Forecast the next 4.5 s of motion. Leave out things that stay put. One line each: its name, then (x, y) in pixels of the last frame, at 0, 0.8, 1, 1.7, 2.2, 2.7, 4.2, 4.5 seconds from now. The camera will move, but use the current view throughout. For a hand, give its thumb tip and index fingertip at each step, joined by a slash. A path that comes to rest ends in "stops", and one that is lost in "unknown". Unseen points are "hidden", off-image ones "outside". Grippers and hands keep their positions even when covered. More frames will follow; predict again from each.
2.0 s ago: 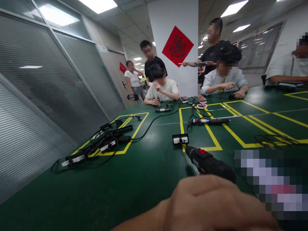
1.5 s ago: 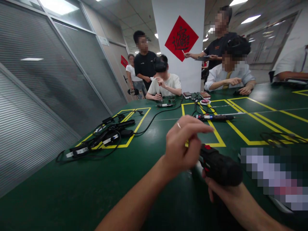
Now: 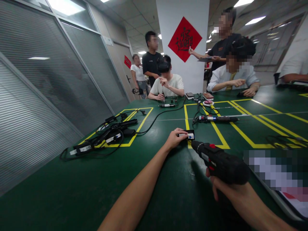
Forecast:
black and red cordless drill: (222, 164) (222, 163) (222, 164) (219, 163) stops
right hand: (213, 174)/(209, 171) (213, 174)/(210, 178) (214, 174)/(211, 182) (210, 176)/(208, 179) (205, 174)/(203, 172) (201, 180)/(200, 179) (205, 174)/(201, 177) (205, 176)/(202, 177)

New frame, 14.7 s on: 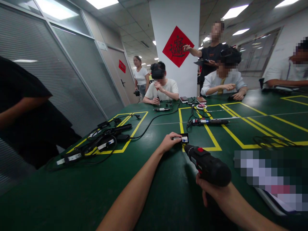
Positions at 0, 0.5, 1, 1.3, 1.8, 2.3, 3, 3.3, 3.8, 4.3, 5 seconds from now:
right hand: (198, 177)/(196, 178) (199, 177)/(197, 180) (199, 177)/(197, 179) (199, 177)/(197, 181) (199, 179)/(198, 186) (199, 179)/(198, 179) (199, 178)/(198, 179) (197, 178)/(196, 176) (198, 182)/(195, 173) (196, 184)/(194, 178) (201, 185)/(198, 183)

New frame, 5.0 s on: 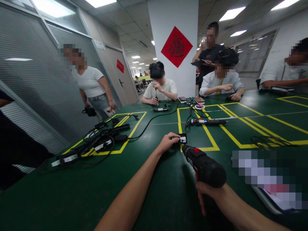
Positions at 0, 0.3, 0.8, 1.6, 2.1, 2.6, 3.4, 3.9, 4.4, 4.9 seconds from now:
right hand: (199, 186)/(195, 184) (199, 185)/(194, 180) (196, 182)/(191, 175) (198, 183)/(195, 178) (197, 183)/(201, 197) (197, 183)/(198, 188) (196, 184)/(193, 178) (196, 185)/(194, 183) (195, 183)/(193, 183) (195, 181)/(193, 180)

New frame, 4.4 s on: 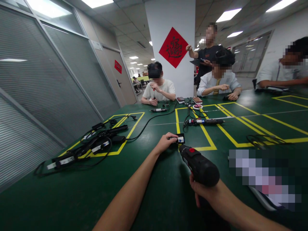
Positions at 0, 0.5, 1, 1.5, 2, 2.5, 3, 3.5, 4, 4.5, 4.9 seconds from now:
right hand: (192, 182)/(190, 182) (192, 180)/(190, 179) (194, 182)/(191, 175) (194, 183)/(190, 172) (195, 182)/(193, 183) (195, 179)/(191, 179) (194, 177)/(192, 178) (195, 177)/(192, 177) (193, 177)/(191, 175) (194, 177)/(192, 177) (194, 177)/(191, 173)

